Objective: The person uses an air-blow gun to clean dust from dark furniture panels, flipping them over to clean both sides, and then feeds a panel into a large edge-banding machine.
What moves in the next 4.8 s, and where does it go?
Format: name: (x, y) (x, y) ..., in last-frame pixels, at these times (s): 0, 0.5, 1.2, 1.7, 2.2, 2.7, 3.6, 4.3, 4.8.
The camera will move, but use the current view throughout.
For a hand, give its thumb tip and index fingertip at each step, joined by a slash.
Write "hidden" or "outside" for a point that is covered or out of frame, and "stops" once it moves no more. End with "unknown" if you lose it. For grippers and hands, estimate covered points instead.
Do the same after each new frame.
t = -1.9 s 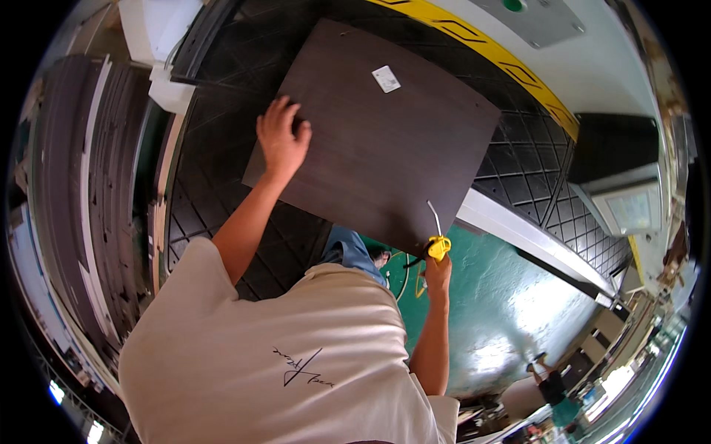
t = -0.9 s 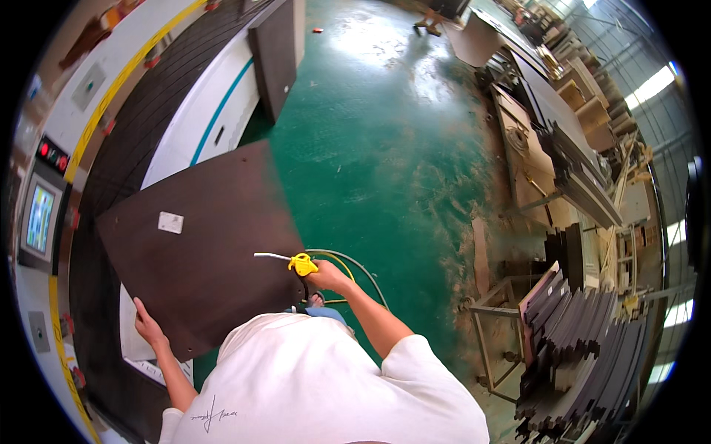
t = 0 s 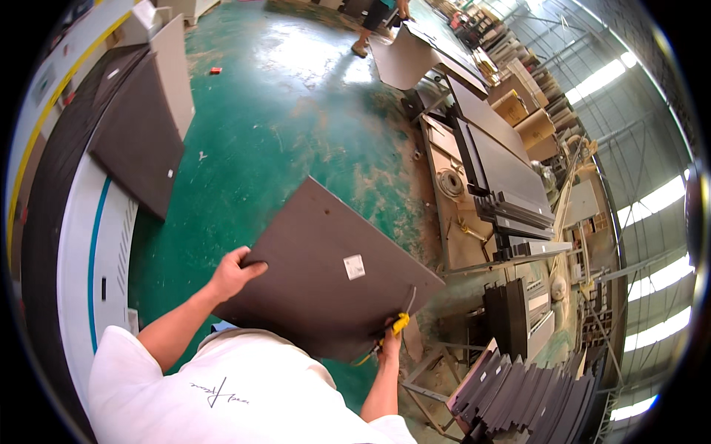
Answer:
dark brown panel with a white label near its middle: (324, 277) (357, 177) (368, 97) (373, 63) (379, 49) (407, 62) (428, 100) (426, 104) hidden
yellow air-blow gun with hose: (400, 323) (415, 212) (416, 121) (406, 85) (406, 119) (419, 107) (408, 72) (396, 66) (389, 83)
left hand: (263, 266)/(260, 264) (335, 128)/(329, 132) (358, 54)/(353, 59) (377, 34)/(374, 38) (381, 36)/(378, 39) (409, 51)/(407, 54) (428, 89)/(427, 91) (392, 84)/(390, 83) (420, 98)/(419, 99)
right hand: (386, 321)/(386, 320) (406, 208)/(405, 209) (409, 120)/(411, 121) (402, 85)/(401, 88) (400, 115)/(398, 117) (413, 104)/(411, 106) (405, 72)/(402, 73) (396, 69)/(392, 70) (396, 87)/(394, 90)

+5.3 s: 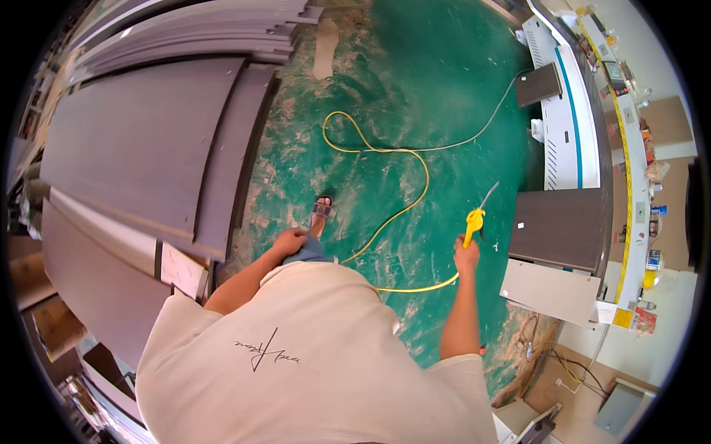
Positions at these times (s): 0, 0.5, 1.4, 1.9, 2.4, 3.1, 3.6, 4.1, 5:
yellow air-blow gun with hose: (474, 222) (445, 218) (486, 51) outside outside outside outside outside outside
left hand: (302, 237)/(303, 235) (313, 122)/(313, 122) (414, 5)/(413, 6) outside outside outside outside outside outside
right hand: (455, 238)/(457, 236) (421, 214)/(420, 218) (474, 49)/(474, 49) outside outside outside outside outside outside

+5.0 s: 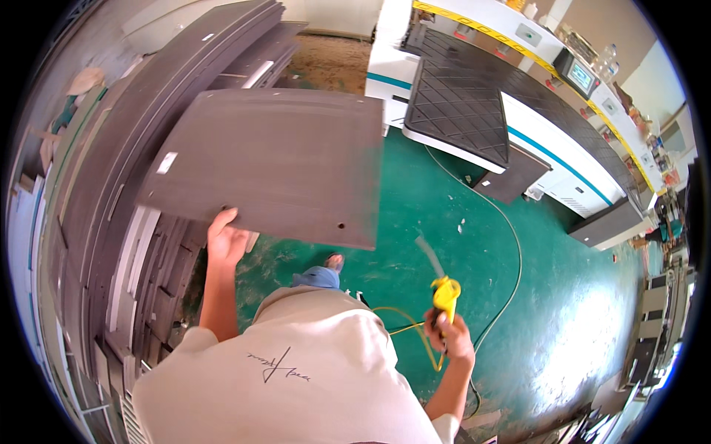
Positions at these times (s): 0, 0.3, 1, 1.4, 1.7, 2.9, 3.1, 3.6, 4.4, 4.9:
yellow air-blow gun with hose: (446, 296) (501, 296) (538, 218) (546, 196) (515, 168) (459, 93) (483, 105) (522, 119) (497, 144) (430, 84)
dark brown panel with a white label near its edge: (280, 161) (385, 143) (446, 135) (451, 137) stops
left hand: (231, 211)/(238, 195) (350, 159)/(355, 152) (450, 146)/(452, 145) (469, 166)/(468, 176) (433, 160)/(416, 153) (454, 161)/(448, 138) (455, 159)/(447, 138) (452, 158)/(447, 135) (445, 140)/(439, 121) (417, 109)/(413, 110)
right hand: (436, 320)/(422, 319) (494, 307)/(481, 305) (542, 221)/(531, 228) (551, 199)/(548, 208) (523, 175)/(521, 178) (461, 95)/(466, 106) (482, 105)/(486, 118) (520, 120)/(521, 133) (502, 144)/(495, 155) (427, 89)/(421, 95)

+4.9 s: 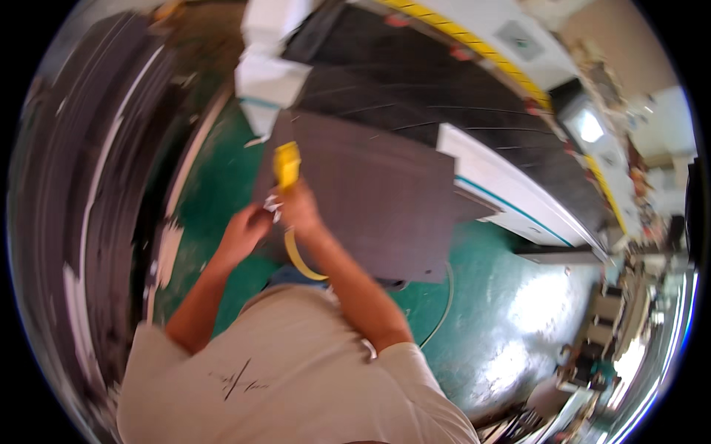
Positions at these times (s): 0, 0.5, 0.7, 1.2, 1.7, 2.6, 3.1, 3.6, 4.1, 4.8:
yellow air-blow gun with hose: (288, 165) (197, 228) (212, 254) (223, 240) (232, 239) (216, 251) (220, 248) (241, 246) (200, 275) (197, 255)
small metal scraper blade: hidden hidden hidden hidden (370, 141) (463, 164) (459, 157) (327, 116) (306, 106) (262, 258)
left hand: (264, 213)/(265, 205) (220, 236)/(221, 235) (229, 262)/(223, 253) (243, 247)/(236, 253) (254, 248)/(249, 254) (238, 258)/(234, 258) (244, 253)/(240, 257) (258, 250)/(253, 252) (211, 278)/(211, 279) (209, 262)/(208, 263)
right hand: (272, 190)/(273, 186) (532, 87)/(534, 82) (568, 68)/(577, 63) (535, 15)/(539, 9) (371, 134)/(385, 117) (458, 166)/(461, 169) (460, 163)/(463, 164) (329, 118)/(332, 117) (308, 108)/(311, 106) (264, 266)/(259, 261)

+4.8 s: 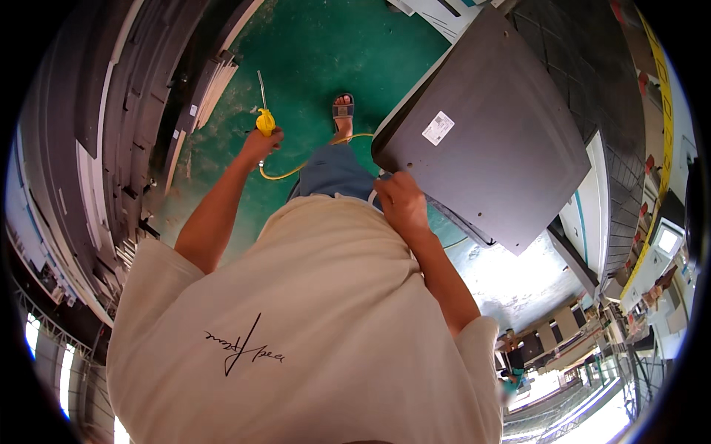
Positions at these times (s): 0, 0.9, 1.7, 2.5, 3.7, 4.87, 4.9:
yellow air-blow gun with hose: (265, 122) (328, 107) (331, 127) (340, 124) (215, 120) (270, 139) (278, 140)
small metal scraper blade: (381, 176) (523, 254) (591, 142) (518, 249) (456, 177) (416, 173) (419, 173)
left hand: (281, 135)/(279, 132) (357, 127)/(346, 113) (365, 143)/(337, 118) (374, 143)/(347, 127) (208, 128)/(204, 117) (271, 157)/(252, 142) (279, 164)/(260, 147)
right hand: (380, 187)/(377, 181) (518, 257)/(519, 256) (592, 151)/(592, 149) (515, 258)/(515, 255) (449, 187)/(452, 186) (408, 183)/(410, 182) (410, 184)/(411, 182)

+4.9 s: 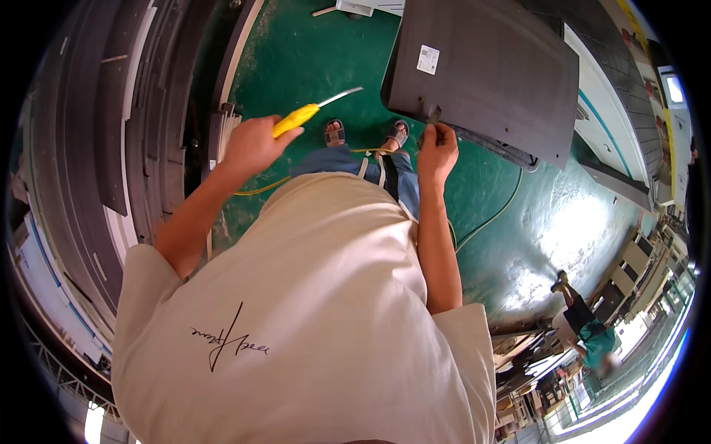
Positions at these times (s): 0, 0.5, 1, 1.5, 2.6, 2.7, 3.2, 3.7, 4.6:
yellow air-blow gun with hose: (295, 119) (311, 113) (556, 153) (544, 25) (301, 76) (320, 68) (359, 34) outside outside
dark brown panel with a white label near its edge: (490, 75) (490, 75) (490, 75) (490, 75) (490, 75) (490, 75) (486, 61) (575, 60) (494, 49)
small metal scraper blade: (434, 114) (476, 115) (562, 164) (568, 127) (499, 26) (542, 73) (561, 152) (555, 102) (525, 10)
left hand: (302, 138)/(281, 135) (322, 135)/(293, 133) (548, 157)/(531, 147) (543, 35)/(523, 29) (337, 86)/(334, 94) (355, 80)/(348, 76) (376, 49)/(356, 60) outside (364, 12)/(352, 22)
right hand: (432, 126)/(432, 127) (469, 122)/(468, 124) (558, 164)/(555, 166) (569, 131)/(565, 132) (506, 35)/(507, 34) (543, 80)/(542, 80) (560, 162)/(556, 161) (656, 186)/(654, 174) (536, 15)/(537, 19)

